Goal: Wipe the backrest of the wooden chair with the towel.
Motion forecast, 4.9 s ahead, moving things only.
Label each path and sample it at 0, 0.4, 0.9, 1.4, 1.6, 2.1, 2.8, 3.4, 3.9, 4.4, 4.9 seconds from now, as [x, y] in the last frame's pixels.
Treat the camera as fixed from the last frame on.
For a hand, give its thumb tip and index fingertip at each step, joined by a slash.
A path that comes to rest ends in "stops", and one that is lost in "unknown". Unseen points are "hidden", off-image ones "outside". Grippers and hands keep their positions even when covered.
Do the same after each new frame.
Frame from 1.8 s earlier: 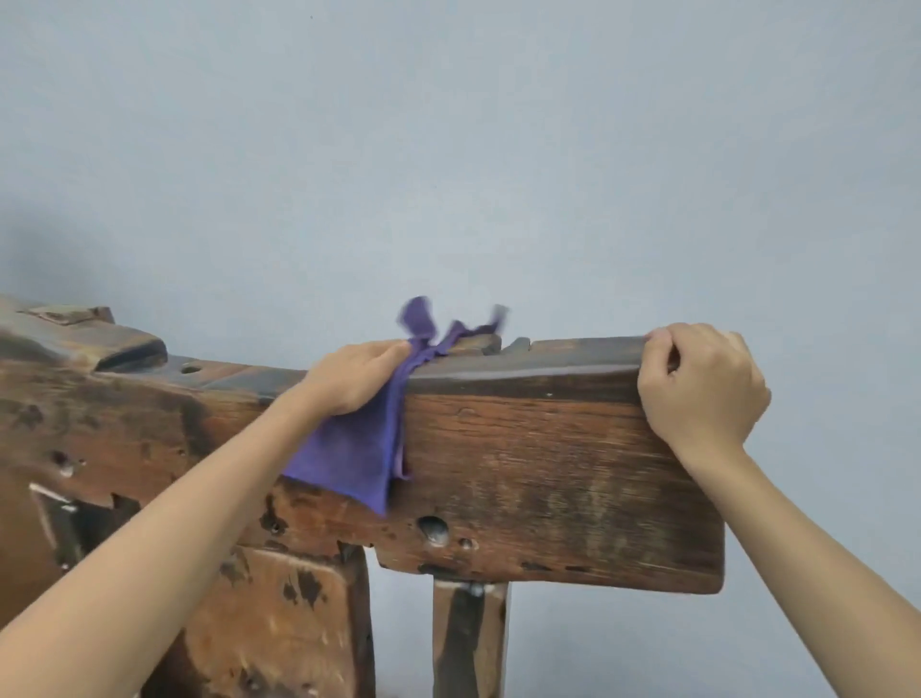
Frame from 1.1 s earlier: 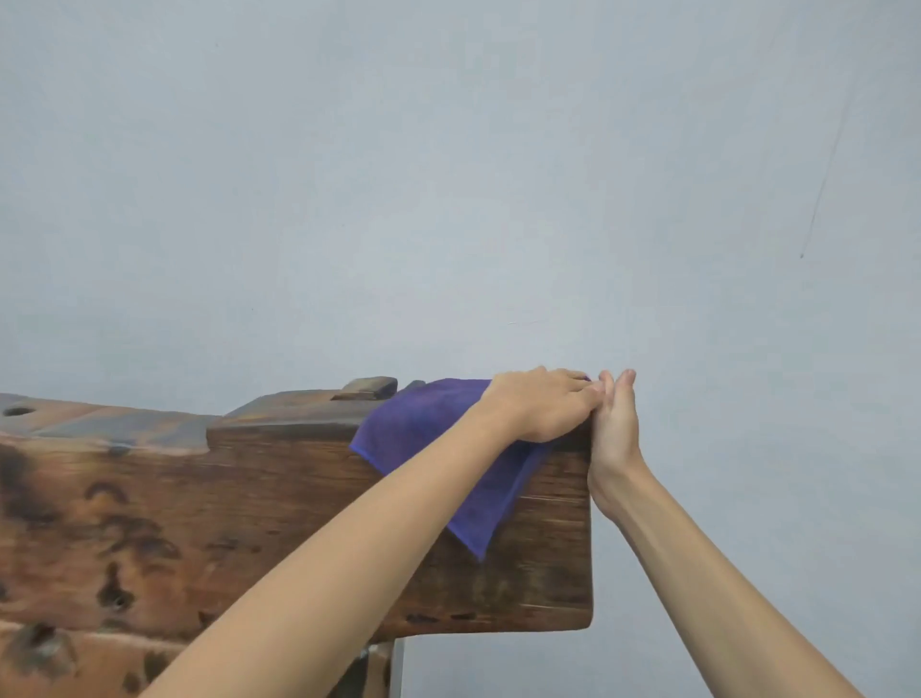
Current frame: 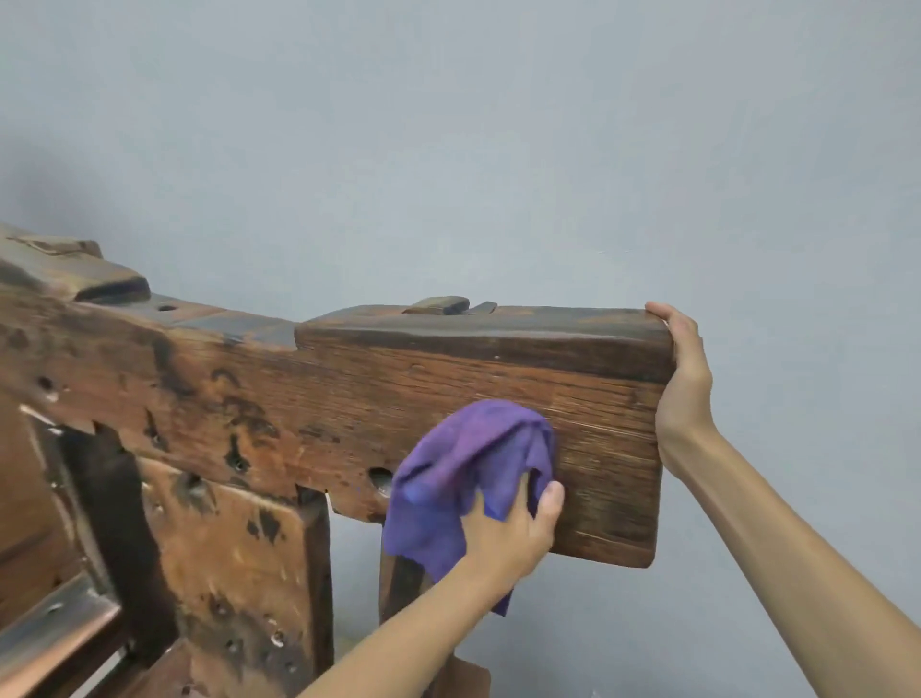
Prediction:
purple towel: [458, 472] [567, 351] [445, 434] [654, 477] [628, 456] [631, 377] [566, 374] [572, 401] [409, 386] [252, 420] [224, 390]
left hand: [551, 486]/[541, 491] [546, 372]/[543, 360] [503, 446]/[508, 452] [684, 546]/[686, 543] [683, 511]/[680, 473] [708, 349]/[664, 360] [622, 298]/[611, 320] [316, 396]/[300, 338] [38, 553]/[49, 481] outside outside
right hand: [675, 321]/[639, 312] [712, 326]/[630, 340] [664, 328]/[607, 337] [675, 321]/[632, 357] [687, 343]/[656, 350] [743, 334]/[669, 360] [698, 249]/[648, 253] [524, 376]/[561, 342] [382, 415]/[429, 305] [149, 417]/[241, 352] [159, 306]/[206, 286]

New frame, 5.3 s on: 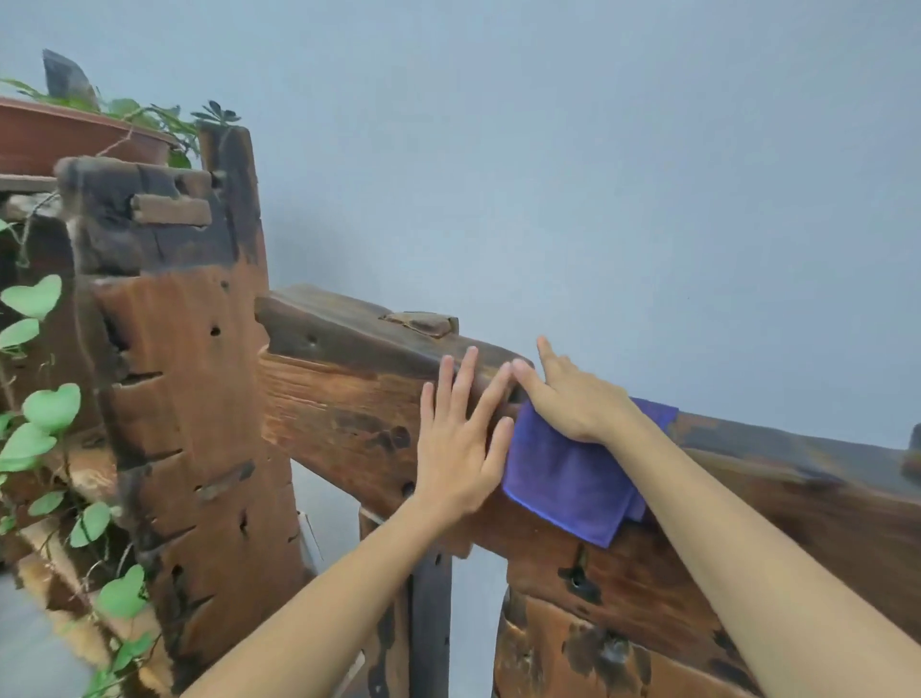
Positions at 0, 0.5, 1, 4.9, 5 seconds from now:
purple towel: [576, 468] [647, 485] [527, 416] [595, 411] [572, 407]
left hand: [501, 414]/[504, 365] [343, 335]/[352, 314] [314, 326]/[330, 306] [398, 323]/[416, 320] [397, 323]/[415, 319]
right hand: [510, 364]/[538, 332] [610, 381]/[653, 432] [470, 415]/[514, 380] [562, 378]/[567, 406] [540, 374]/[538, 401]

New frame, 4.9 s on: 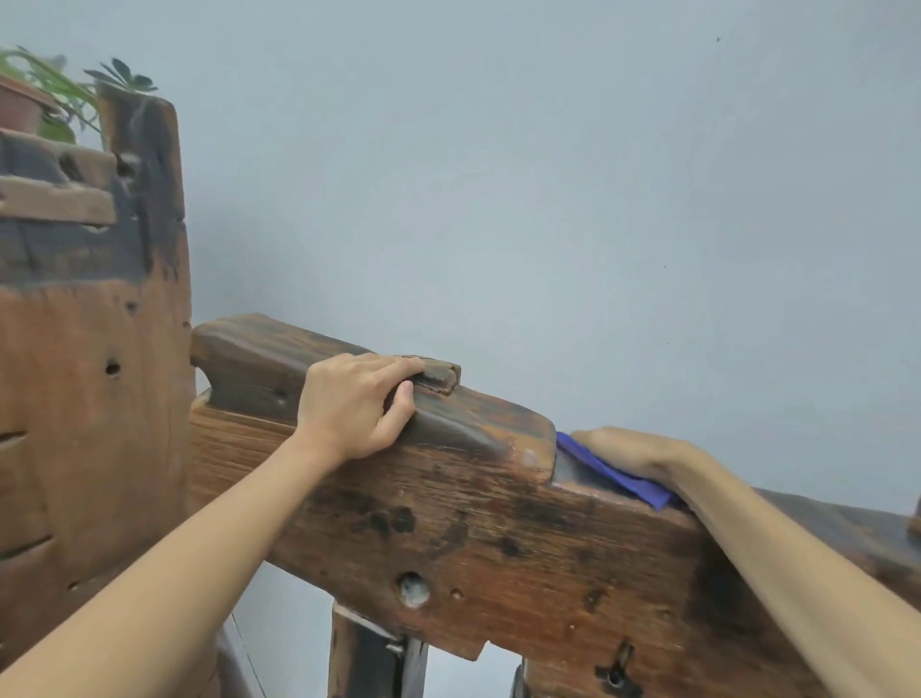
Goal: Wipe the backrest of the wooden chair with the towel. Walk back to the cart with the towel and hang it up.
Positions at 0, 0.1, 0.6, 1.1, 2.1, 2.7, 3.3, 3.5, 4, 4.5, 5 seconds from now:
purple towel: [616, 475] [597, 474] [766, 555] [837, 584] [726, 615] [272, 545] outside outside hidden hidden hidden
left hand: [406, 380]/[419, 371] [405, 379]/[419, 371] [395, 379]/[392, 381] [781, 652]/[724, 531] [542, 692]/[565, 619] [189, 538]/[228, 512] [208, 593]/[244, 557] outside/[294, 683] outside unknown
right hand: [579, 437]/[581, 467] [558, 435]/[555, 465] [787, 604]/[766, 506] outside/[793, 605] outside/[619, 650] [221, 540]/[243, 514] [282, 678]/[276, 633] outside outside unknown

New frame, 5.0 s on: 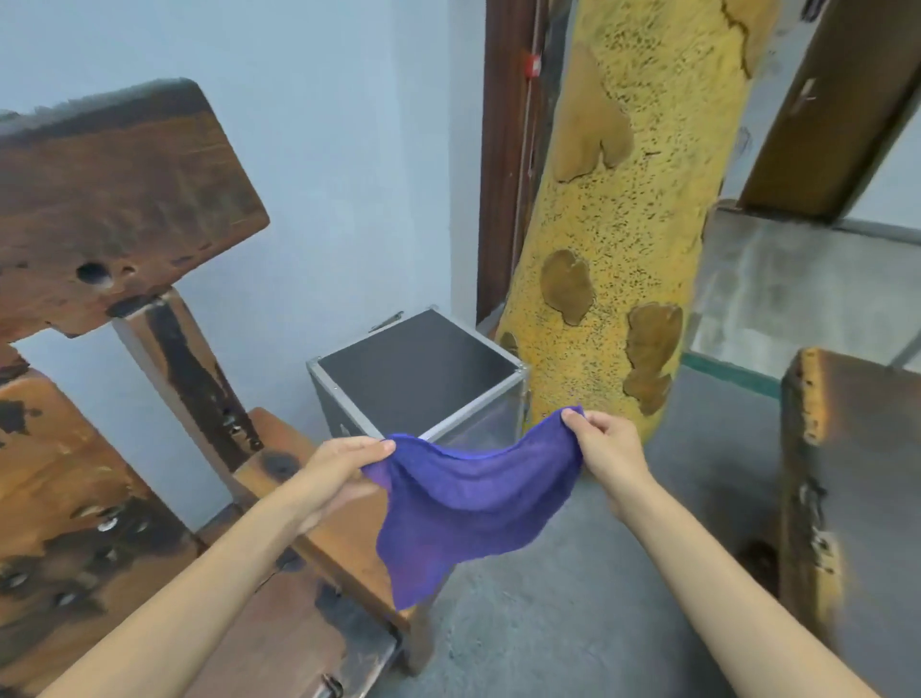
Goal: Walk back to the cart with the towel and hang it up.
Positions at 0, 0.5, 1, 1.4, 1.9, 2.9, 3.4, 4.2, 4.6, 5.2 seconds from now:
purple towel: [475, 496] [651, 514] [709, 392] [749, 367] [788, 313] [793, 274] [833, 257] [892, 218] outside outside
left hand: [398, 449]/[401, 459] [646, 464]/[665, 457] [728, 387]/[737, 391] [763, 329]/[780, 333] [787, 292]/[809, 288] [788, 257]/[801, 254] [813, 247]/[823, 245] [896, 205]/[906, 205] outside outside
right hand: [566, 416]/[572, 442] [656, 451]/[654, 451] [740, 408]/[728, 388] [761, 373]/[755, 372] [789, 337]/[787, 336] [817, 283]/[823, 284] [861, 268]/[858, 273] outside outside outside

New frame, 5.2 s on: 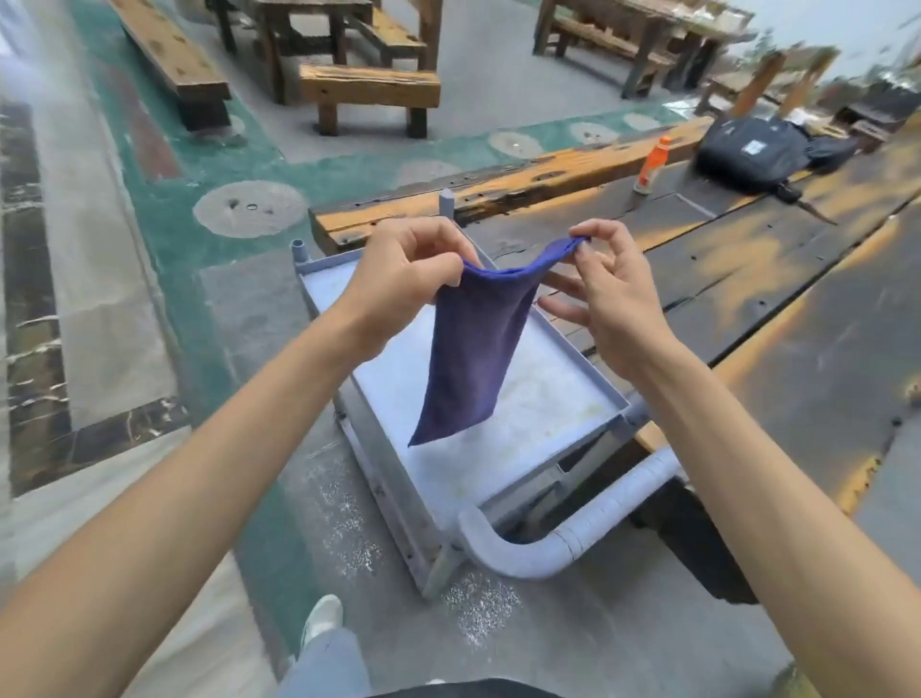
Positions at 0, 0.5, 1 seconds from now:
purple towel: [475, 338] [613, 323] [741, 471]
left hand: [448, 281]/[474, 276] [623, 288]/[651, 287] [720, 516]/[752, 526]
right hand: [580, 243]/[571, 237] [762, 265]/[749, 248] [817, 497]/[819, 482]

